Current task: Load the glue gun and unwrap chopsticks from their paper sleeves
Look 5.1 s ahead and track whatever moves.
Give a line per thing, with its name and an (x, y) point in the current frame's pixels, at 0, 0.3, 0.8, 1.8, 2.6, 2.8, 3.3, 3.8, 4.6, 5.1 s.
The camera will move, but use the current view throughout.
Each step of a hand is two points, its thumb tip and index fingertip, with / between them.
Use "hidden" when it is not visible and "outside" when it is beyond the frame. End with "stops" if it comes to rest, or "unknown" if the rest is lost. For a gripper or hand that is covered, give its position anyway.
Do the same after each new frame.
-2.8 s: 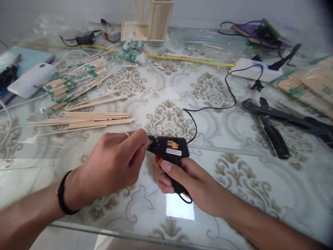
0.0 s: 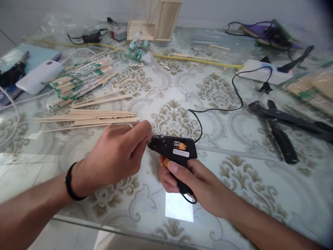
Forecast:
black hot glue gun with orange trigger: (177, 152) (176, 152) (178, 154) (175, 163) (177, 163) (178, 159) (179, 157) (178, 157) (178, 153) (179, 153)
small metal wire stand: (151, 140) (153, 140) (142, 126) (152, 152) (153, 150) (153, 147) (153, 145) (152, 144) (150, 144) (153, 147)
left hand: (144, 137)/(148, 145) (146, 138)/(148, 145) (137, 123)/(133, 127) (146, 146)/(147, 153) (144, 143)/(146, 151) (144, 143)/(146, 150) (144, 142)/(147, 149) stops
right hand: (166, 160)/(163, 171) (165, 160)/(165, 173) (174, 162)/(162, 171) (162, 174)/(160, 183) (163, 172)/(163, 185) (165, 166)/(158, 172) (169, 161)/(162, 174) (169, 162)/(161, 178) (170, 162)/(161, 177) (171, 158)/(160, 169)

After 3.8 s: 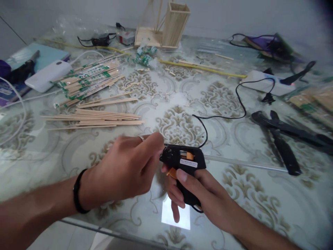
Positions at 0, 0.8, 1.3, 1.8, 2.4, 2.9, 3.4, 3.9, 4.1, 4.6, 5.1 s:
black hot glue gun with orange trigger: (184, 161) (184, 157) (185, 157) (184, 154) (183, 159) (180, 158) (178, 162) (179, 160) (180, 157) (180, 155) (180, 154)
small metal wire stand: (158, 148) (157, 147) (160, 150) (155, 144) (164, 148) (162, 146) (164, 150) (163, 147) (158, 144) (156, 140) (155, 140)
left hand: (152, 146)/(154, 154) (151, 143)/(152, 151) (152, 144)/(154, 153) (151, 142)/(152, 150) (154, 150)/(157, 157) (152, 146)/(155, 152) (154, 148)/(159, 154) (152, 145)/(156, 151) (151, 144)/(155, 150) (149, 141)/(153, 148) (149, 139)/(151, 146)
right hand: (175, 166)/(166, 182) (176, 166)/(166, 181) (177, 163)/(165, 172) (176, 162)/(166, 177) (171, 164)/(168, 184) (172, 165)/(162, 177) (167, 166)/(167, 193) (169, 165)/(161, 178) (171, 164)/(162, 176) (171, 163)/(160, 170) (173, 163)/(160, 169)

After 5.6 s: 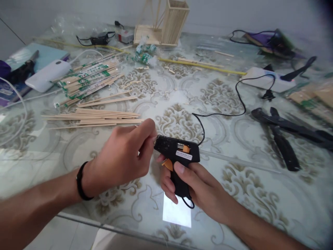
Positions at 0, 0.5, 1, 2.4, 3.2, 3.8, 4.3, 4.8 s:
right hand: (172, 159)/(159, 165) (178, 157)/(162, 164) (177, 160)/(162, 168) (186, 150)/(168, 163) (182, 154)/(166, 165) (176, 162)/(162, 167) stops

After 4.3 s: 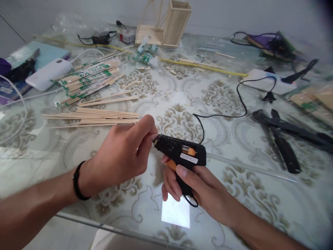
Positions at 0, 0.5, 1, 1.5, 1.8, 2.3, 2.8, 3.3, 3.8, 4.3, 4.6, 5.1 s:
black hot glue gun with orange trigger: (184, 155) (183, 155) (184, 157) (183, 157) (182, 158) (182, 155) (182, 154) (181, 154) (181, 154) (188, 156) (192, 162) (186, 171)
small metal wire stand: (156, 140) (156, 141) (158, 144) (162, 145) (160, 144) (158, 140) (158, 140) (156, 139) (154, 139) (155, 140) (155, 139) (160, 147)
left hand: (148, 138)/(151, 144) (149, 136)/(152, 143) (152, 140)/(154, 148) (154, 143)/(158, 150) (152, 141)/(156, 149) (153, 140)/(156, 147) (150, 139)/(154, 145) (150, 136)/(153, 142) (149, 135)/(152, 143) (147, 133)/(149, 140) (147, 135)/(148, 142) (151, 142)/(152, 150)
right hand: (177, 165)/(164, 168) (177, 164)/(164, 169) (176, 165)/(164, 173) (176, 163)/(167, 179) (174, 166)/(160, 170) (174, 164)/(162, 171) (175, 164)/(161, 170) (176, 163)/(162, 168) (175, 163)/(162, 168) (183, 166)/(169, 168) (181, 170)/(178, 175) (188, 170)/(170, 151)

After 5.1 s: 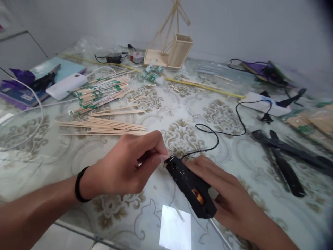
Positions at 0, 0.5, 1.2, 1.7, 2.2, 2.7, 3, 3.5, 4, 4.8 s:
black hot glue gun with orange trigger: (191, 186) (185, 183) (177, 190) (175, 190) (174, 186) (173, 190) (172, 190) (172, 189) (174, 189) (171, 193)
small metal wire stand: (168, 160) (163, 149) (170, 174) (168, 169) (166, 164) hidden hidden hidden hidden hidden
left hand: (159, 154)/(160, 162) (154, 145)/(156, 152) (165, 168)/(165, 178) (160, 167)/(156, 179) (163, 160)/(161, 167) (160, 165)/(157, 178) (159, 163)/(157, 177) (158, 162)/(158, 173) (158, 165)/(159, 177) (159, 167)/(157, 179)
right hand: (193, 185)/(176, 164) (192, 181)/(175, 161) (188, 184)/(170, 168) (185, 186)/(171, 174) (188, 184)/(173, 173) (187, 188)/(172, 176) (186, 190)/(171, 178) (189, 188)/(172, 176) (190, 190)/(173, 177) (187, 194)/(169, 181)

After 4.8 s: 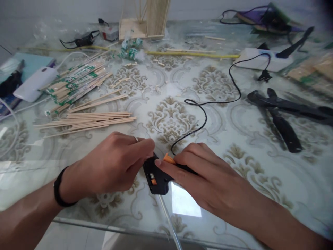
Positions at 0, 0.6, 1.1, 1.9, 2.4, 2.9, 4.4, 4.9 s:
black hot glue gun with orange trigger: (159, 175) (158, 176) (162, 168) (160, 169) (160, 178) (162, 170) (183, 146) (176, 139)
small metal wire stand: hidden hidden (150, 151) (148, 148) (145, 143) (141, 137) (142, 133) (161, 143)
left hand: (143, 152)/(142, 164) (142, 151)/(143, 163) (142, 147)/(144, 155) (140, 146)/(141, 158) (135, 143)/(137, 155) (134, 133)/(135, 140) (135, 129)/(139, 133) (146, 147)/(154, 151)
right hand: (175, 173)/(157, 164) (174, 172)/(156, 163) (177, 165)/(161, 157) (176, 170)/(159, 162) (179, 171)/(160, 166) (182, 165)/(164, 163) (197, 143)/(205, 144) (184, 142)/(180, 135)

